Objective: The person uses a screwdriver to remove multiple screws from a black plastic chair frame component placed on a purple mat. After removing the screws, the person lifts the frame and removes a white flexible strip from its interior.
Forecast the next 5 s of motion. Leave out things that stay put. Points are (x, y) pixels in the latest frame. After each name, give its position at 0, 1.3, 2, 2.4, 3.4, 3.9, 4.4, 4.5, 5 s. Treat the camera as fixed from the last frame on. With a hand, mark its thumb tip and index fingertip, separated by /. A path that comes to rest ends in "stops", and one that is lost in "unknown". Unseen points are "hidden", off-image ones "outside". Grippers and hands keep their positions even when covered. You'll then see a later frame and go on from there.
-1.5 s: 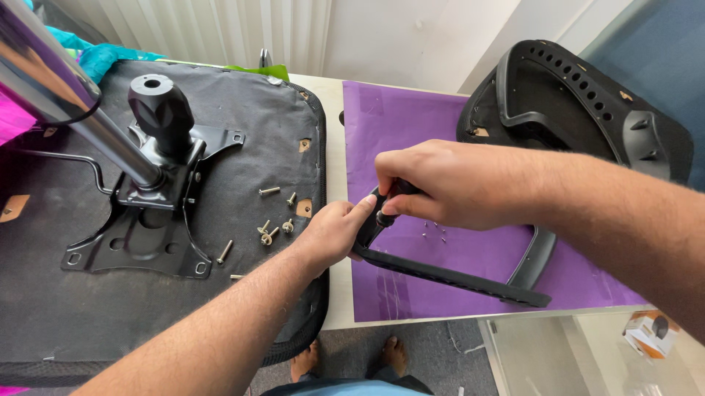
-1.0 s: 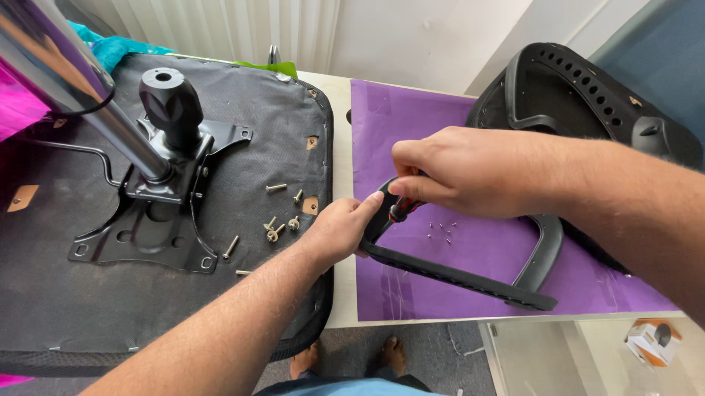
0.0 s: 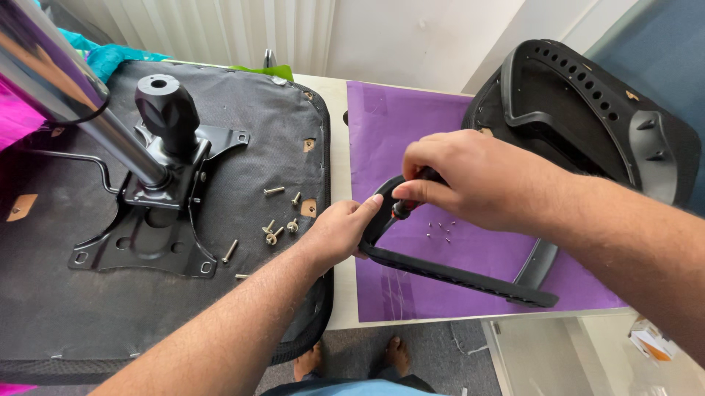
red and black screwdriver: (403, 207) (487, 237) (514, 247) (528, 245) (540, 241) (537, 238) (550, 243) (552, 247) (545, 247)
black plastic armrest frame: (452, 271) (457, 225) (474, 234) (474, 236) (470, 239) (472, 236) (488, 237) stops
left hand: (379, 195)/(372, 234) (365, 227)/(357, 221) (360, 250)/(364, 241) (365, 249)/(367, 239) (370, 255)/(363, 233) (372, 256)/(361, 231) (443, 219)/(436, 219) (465, 212)/(457, 216) (446, 206)/(435, 194)
right hand: (410, 196)/(426, 186) (502, 243)/(507, 236) (534, 251)/(534, 245) (553, 249)/(550, 242) (565, 241)/(559, 237) (562, 237)/(555, 233) (573, 246)/(568, 239) (576, 249)/(569, 242) (575, 252)/(568, 250)

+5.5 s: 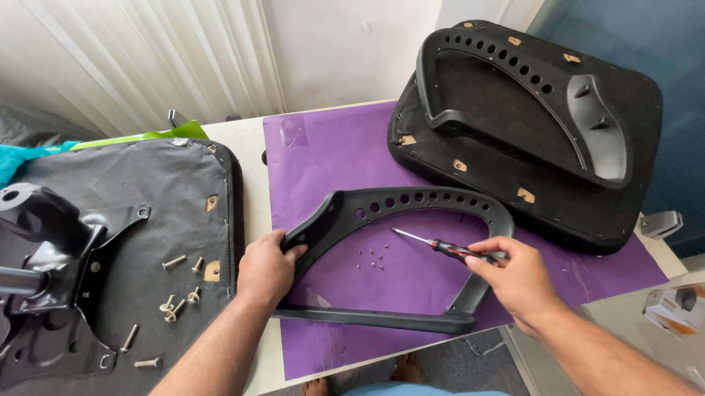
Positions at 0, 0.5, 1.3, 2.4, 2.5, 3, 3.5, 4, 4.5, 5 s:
red and black screwdriver: (449, 250) (430, 247) stops
black plastic armrest frame: (391, 255) (393, 255) (499, 166) (334, 210) (324, 225) (359, 260) (400, 262) (403, 257) (400, 251) (399, 252)
white flexible strip: hidden hidden hidden (298, 133) (292, 144) (330, 196) (363, 205) (374, 199) (366, 195) (361, 197)
left hand: (304, 245)/(288, 248) (302, 248)/(290, 253) (342, 210)/(331, 207) (251, 256)/(279, 232) (223, 277)/(264, 243) (225, 295)/(273, 274) (297, 217)/(303, 226) (305, 208)/(301, 203) (292, 213)/(290, 201) (282, 212)/(285, 204)
right hand: (467, 262)/(467, 251) (450, 270)/(452, 256) (642, 141)/(639, 139) (337, 347)/(342, 286) outside/(340, 313) (471, 223)/(472, 233) (499, 264)/(502, 278) (480, 273)/(497, 305) (501, 239)/(521, 218) (504, 241)/(513, 229)

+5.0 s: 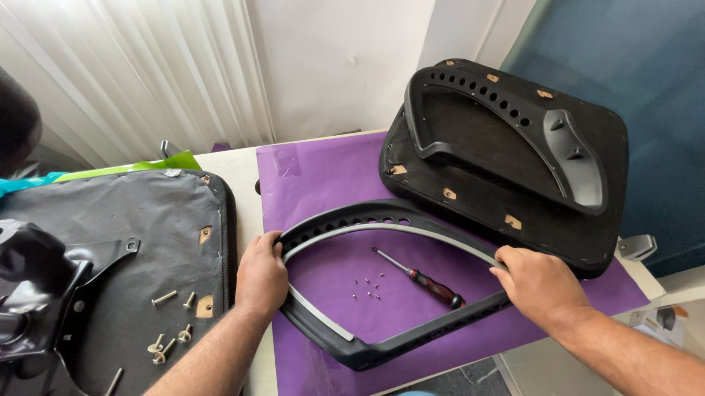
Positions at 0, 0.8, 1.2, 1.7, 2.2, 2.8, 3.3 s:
white flexible strip: (355, 228) (361, 227) (361, 227) (356, 205) (351, 197) (383, 153) (372, 182)
left hand: (277, 242)/(279, 234) (278, 242)/(279, 234) (284, 244)/(280, 234) (302, 263)/(295, 239) (290, 236)/(282, 235) (280, 209)/(281, 211) (306, 251)/(292, 245)
right hand: (493, 271)/(501, 259) (496, 261)/(510, 256) (461, 243)/(469, 250) (451, 208)/(457, 217) (460, 201)/(463, 203) (492, 209)/(482, 214) (481, 244)/(470, 254)

